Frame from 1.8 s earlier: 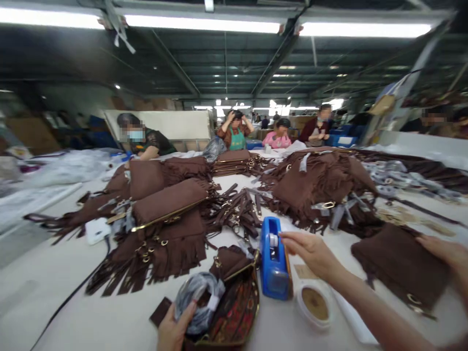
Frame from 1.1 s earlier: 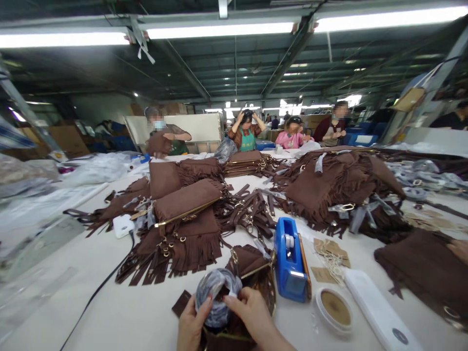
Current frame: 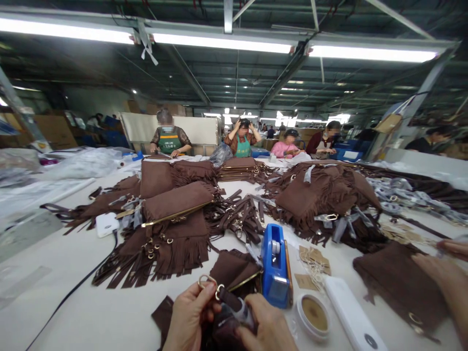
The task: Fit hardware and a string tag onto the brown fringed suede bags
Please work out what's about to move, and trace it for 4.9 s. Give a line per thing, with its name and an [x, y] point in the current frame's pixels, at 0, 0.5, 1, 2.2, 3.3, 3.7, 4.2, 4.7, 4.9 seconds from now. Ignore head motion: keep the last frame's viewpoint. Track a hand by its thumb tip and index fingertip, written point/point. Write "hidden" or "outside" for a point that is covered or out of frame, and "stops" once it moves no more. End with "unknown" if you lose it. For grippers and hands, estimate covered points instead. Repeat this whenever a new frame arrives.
brown fringed suede bag: [230, 281] [230, 281] [230, 281] [230, 281] [224, 307] [222, 317] [219, 318] [215, 321] [213, 321]
coiled strap in plastic wrap: [234, 320] [235, 322] [235, 322] [240, 329] hidden hidden [278, 342] stops
short wrapped strap with gold clasp: [215, 290] [214, 293] [218, 295] [231, 314] [231, 340] [258, 338] outside outside outside
left hand: [218, 283]/[215, 291] [216, 286]/[214, 293] [219, 290]/[217, 297] [222, 324]/[223, 322] outside outside outside outside outside
right hand: [247, 326]/[244, 310] [255, 311]/[253, 320] [253, 304]/[251, 315] [239, 306]/[239, 320] [248, 335]/[244, 347] [269, 332]/[262, 347] outside outside outside

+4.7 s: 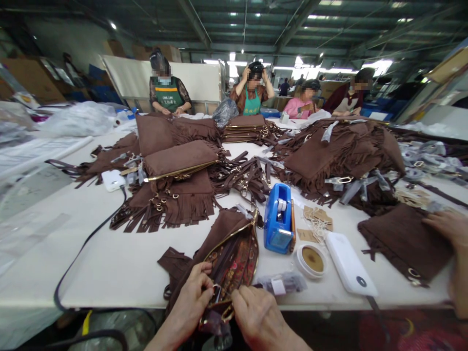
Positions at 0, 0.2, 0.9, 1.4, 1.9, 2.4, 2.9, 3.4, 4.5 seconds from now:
short wrapped strap with gold clasp: [218, 320] [216, 320] [218, 320] [219, 318] [217, 316] [218, 316] [218, 289] [221, 292] hidden
left hand: [212, 289]/[211, 294] [212, 288]/[211, 293] [211, 288]/[212, 295] [208, 295]/[217, 287] [210, 293]/[216, 293] [210, 288]/[212, 295] [207, 283]/[211, 285] [215, 279]/[216, 288] [231, 277]/[230, 288]
right hand: [236, 301]/[233, 310] [237, 305]/[233, 313] [236, 302]/[232, 311] [235, 304]/[231, 309] [232, 300]/[226, 302] [237, 295]/[225, 287] [238, 283]/[233, 287] [227, 287]/[225, 284] [235, 271]/[231, 274]

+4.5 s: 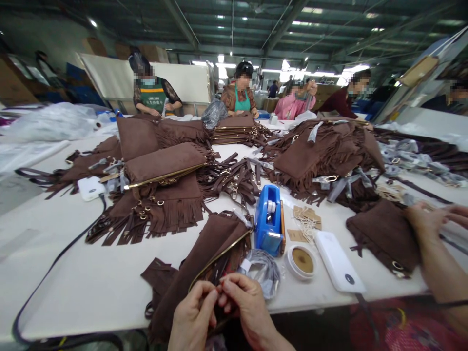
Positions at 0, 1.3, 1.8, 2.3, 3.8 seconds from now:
coiled strap in plastic wrap: [260, 272] [260, 272] [260, 272] [260, 272] [249, 267]
right hand: [223, 282]/[220, 285] [224, 283]/[223, 296] [220, 283]/[223, 291] [225, 288]/[223, 296] [264, 288]/[261, 289]

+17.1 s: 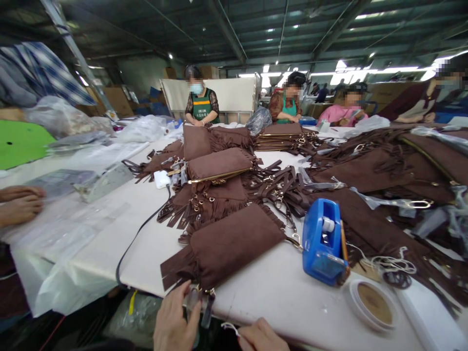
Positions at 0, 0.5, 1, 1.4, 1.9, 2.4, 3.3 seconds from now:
short wrapped strap with gold clasp: [192, 300] [192, 323] [189, 314] [187, 306] [188, 306] [188, 307] [192, 307]
white string tag: hidden [205, 315] [195, 306] [195, 308] [198, 311] [198, 312] [201, 310]

